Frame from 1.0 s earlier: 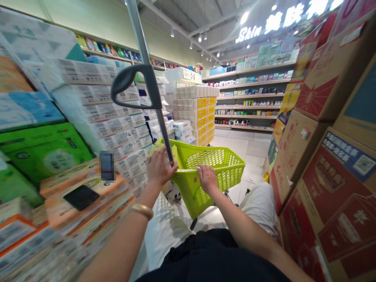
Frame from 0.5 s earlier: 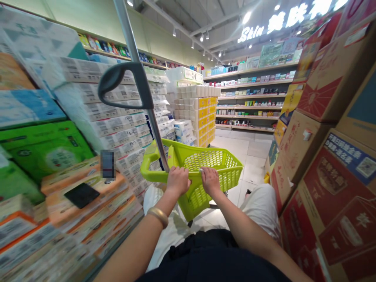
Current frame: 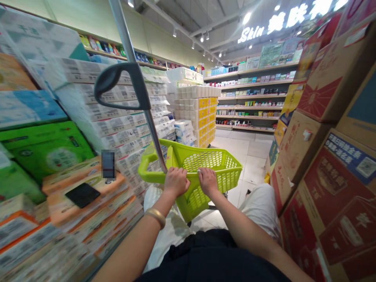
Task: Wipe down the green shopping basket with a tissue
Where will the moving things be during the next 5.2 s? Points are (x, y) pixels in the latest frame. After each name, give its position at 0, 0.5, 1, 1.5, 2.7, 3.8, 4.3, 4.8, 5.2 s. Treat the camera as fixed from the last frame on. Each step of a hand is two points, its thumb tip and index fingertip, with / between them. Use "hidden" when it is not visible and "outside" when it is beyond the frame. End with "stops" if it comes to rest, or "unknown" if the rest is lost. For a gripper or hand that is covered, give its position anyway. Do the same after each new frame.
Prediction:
white tissue: (199, 172) (196, 174) (194, 174) (192, 174) (194, 175) (194, 175) (193, 175) (196, 176) (211, 174)
right hand: (198, 171)/(196, 170) (197, 178)/(194, 171) (197, 179)/(193, 171) (195, 178)/(190, 172) (199, 179)/(192, 172) (197, 179)/(191, 172) (195, 179)/(190, 173) (198, 178)/(194, 173) (211, 175)/(208, 172)

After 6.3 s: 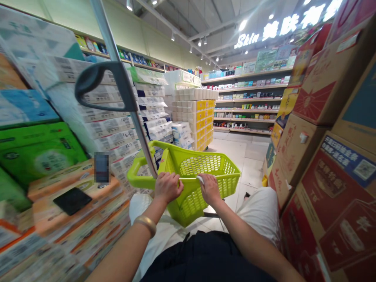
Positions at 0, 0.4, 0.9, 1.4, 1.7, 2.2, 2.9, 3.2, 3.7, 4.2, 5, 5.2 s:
white tissue: (200, 179) (204, 177) (203, 175) (201, 176) (187, 177) (194, 176) (191, 175) (205, 175) (203, 177) (195, 177) (209, 175) (196, 175)
right hand: (201, 181)/(198, 176) (204, 178)/(201, 174) (201, 176)/(199, 173) (201, 177)/(198, 173) (189, 178)/(186, 174) (194, 176)/(192, 173) (192, 176)/(189, 173) (205, 175)/(202, 172) (202, 177)/(199, 173) (197, 178)/(194, 173) (209, 176)/(206, 173) (197, 176)/(195, 173)

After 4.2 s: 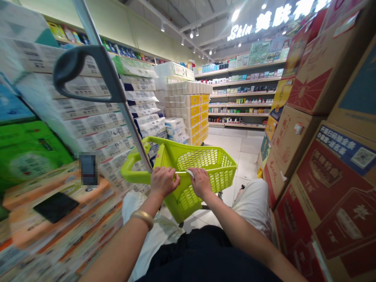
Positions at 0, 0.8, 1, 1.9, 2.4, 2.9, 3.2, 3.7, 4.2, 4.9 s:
white tissue: (190, 174) (205, 172) (191, 173) (193, 174) (196, 174) (205, 172) (203, 174) (203, 173) (215, 174) (206, 175)
left hand: (177, 174)/(174, 177) (178, 173)/(175, 177) (178, 173)/(175, 176) (179, 174)/(176, 177) (179, 174)/(176, 177) (179, 173)/(176, 177) (178, 174)/(175, 177) (176, 172)/(173, 176) (174, 172)/(174, 166) (193, 190)/(193, 171)
right hand: (193, 175)/(189, 171) (205, 173)/(201, 169) (192, 173)/(190, 170) (194, 175)/(191, 171) (197, 175)/(194, 171) (205, 173)/(202, 170) (204, 175)/(201, 170) (204, 175)/(202, 171) (214, 175)/(212, 171) (208, 177)/(205, 172)

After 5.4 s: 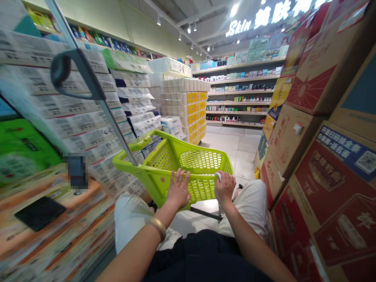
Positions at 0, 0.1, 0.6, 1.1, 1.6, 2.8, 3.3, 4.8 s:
white tissue: (219, 176) (208, 176) (215, 178) (194, 178) (206, 178) (217, 180) (196, 181) (198, 179)
right hand: (218, 177)/(215, 173) (209, 177)/(206, 173) (215, 180)/(212, 174) (197, 181)/(193, 174) (206, 180)/(204, 174) (215, 183)/(214, 176) (196, 184)/(194, 176) (198, 182)/(197, 175)

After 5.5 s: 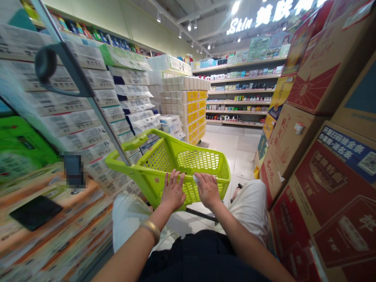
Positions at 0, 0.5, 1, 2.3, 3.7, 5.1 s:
green shopping basket cart: (176, 166) (176, 166) (176, 167) (187, 162) stops
white tissue: (196, 179) (198, 177) (218, 179) (191, 188) stops
left hand: (183, 192)/(184, 174) (184, 192)/(185, 174) (182, 191)/(184, 175) (182, 195)/(188, 179) (179, 192)/(181, 184) (178, 195)/(182, 186)
right hand: (199, 184)/(194, 174) (201, 182)/(197, 174) (216, 179)/(215, 176) (194, 191)/(189, 185) stops

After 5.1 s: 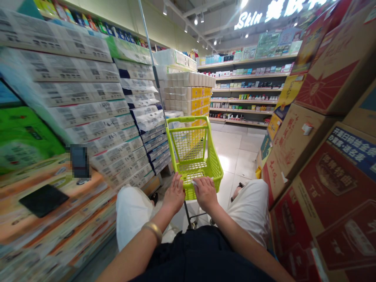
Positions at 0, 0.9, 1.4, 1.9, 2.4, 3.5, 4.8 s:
green shopping basket cart: (193, 158) (194, 156) (199, 156) stops
white tissue: (194, 183) (195, 181) (212, 179) (215, 175) (197, 179) (194, 178) (208, 177)
left hand: (180, 190)/(184, 182) (186, 188)/(189, 181) (193, 189)/(196, 182) (188, 182)/(190, 176) (186, 183)/(188, 177) (186, 183)/(189, 177) (186, 186)/(190, 179)
right hand: (196, 185)/(193, 180) (195, 183)/(193, 180) (212, 180)/(210, 176) (214, 177)/(212, 173) (197, 182)/(195, 177) (197, 180)/(195, 176) (210, 180)/(207, 175)

